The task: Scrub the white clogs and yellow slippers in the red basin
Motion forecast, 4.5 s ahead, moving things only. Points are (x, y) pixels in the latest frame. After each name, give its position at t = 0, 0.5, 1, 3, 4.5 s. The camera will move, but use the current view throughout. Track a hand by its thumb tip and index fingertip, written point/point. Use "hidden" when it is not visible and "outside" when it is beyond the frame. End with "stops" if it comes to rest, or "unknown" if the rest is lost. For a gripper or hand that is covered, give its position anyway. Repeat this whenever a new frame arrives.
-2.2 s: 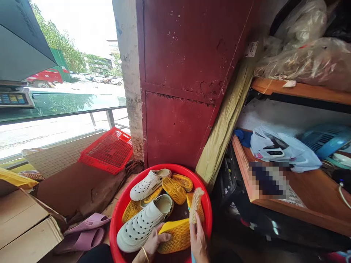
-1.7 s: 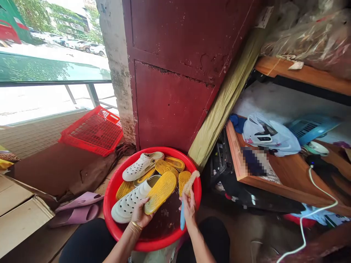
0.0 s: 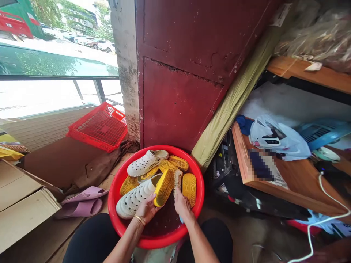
scrub brush with blue handle: (178, 186) (181, 186) (186, 188) (189, 186) (168, 190)
yellow slipper: (164, 188) (167, 189) (171, 191) (153, 176) (153, 176)
yellow slipper with cartoon decoration: (189, 188) (189, 188) (189, 188) (174, 183) (168, 194)
right hand: (176, 197)/(175, 189) (180, 197)/(178, 190) (185, 198)/(185, 189) (188, 196)/(189, 187) (167, 205)/(166, 192)

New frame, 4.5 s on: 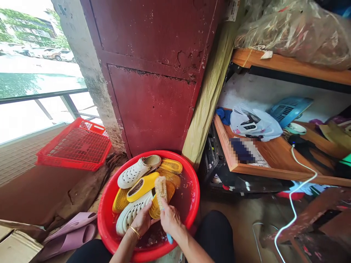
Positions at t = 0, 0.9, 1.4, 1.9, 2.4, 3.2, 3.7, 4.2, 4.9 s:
scrub brush with blue handle: (162, 196) (176, 188) (169, 200) (181, 189) (175, 196) (173, 185) (169, 184) (179, 189) (182, 187)
yellow slipper with cartoon decoration: (161, 199) (162, 197) (166, 203) (169, 205) (165, 214) (161, 198) (158, 198) (160, 194) (163, 190)
white clog: (133, 213) (133, 213) (133, 213) (133, 213) (133, 213) (133, 213) (133, 213) (133, 213) (158, 219)
left hand: (154, 201)/(160, 199) (157, 216)/(162, 203) (156, 221)/(163, 211) (162, 225)/(166, 217) (166, 227)/(156, 206) (154, 209)/(153, 199) (150, 209)/(150, 200) unknown
right hand: (163, 211)/(161, 198) (173, 199)/(172, 190) (172, 217)/(167, 204) (180, 196)/(180, 187) (176, 210)/(175, 199) (178, 202)/(174, 191) (176, 202)/(172, 191) (183, 204)/(181, 193) (183, 204)/(182, 193)

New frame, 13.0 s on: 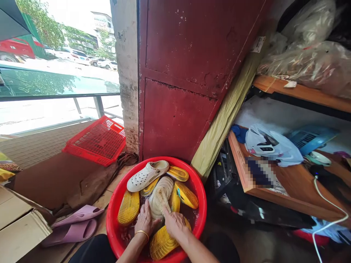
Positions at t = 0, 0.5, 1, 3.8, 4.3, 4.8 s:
scrub brush with blue handle: (163, 203) (171, 212) (183, 201) (179, 197) (168, 200) (165, 192)
white clog: (160, 197) (160, 208) hidden (160, 207) (159, 205) (163, 208)
left hand: (156, 219)/(149, 200) (153, 209)/(148, 203) unknown
right hand: (171, 218)/(166, 205) (171, 226)/(171, 214) (178, 212)/(184, 200) (181, 209)/(179, 200) (175, 214)/(171, 201) (180, 205)/(175, 194)

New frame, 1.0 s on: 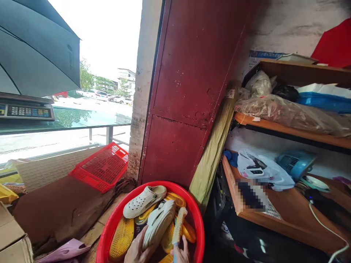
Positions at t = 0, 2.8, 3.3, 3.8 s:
scrub brush with blue handle: (178, 228) (176, 227) (163, 228) (161, 219)
right hand: (172, 240)/(180, 229) (177, 243)/(175, 231) (169, 246)/(166, 230) (176, 235)/(172, 221)

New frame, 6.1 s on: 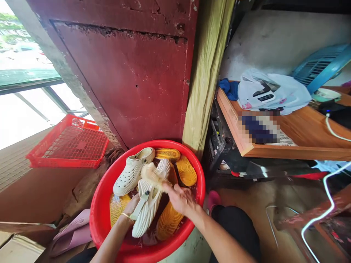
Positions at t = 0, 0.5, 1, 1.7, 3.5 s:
scrub brush with blue handle: (157, 179) (168, 167) (179, 167) (180, 175) (137, 202)
right hand: (172, 195)/(164, 184) (177, 188)/(170, 178) (183, 183)/(180, 172) (182, 189)/(181, 176) (164, 205)/(155, 196)

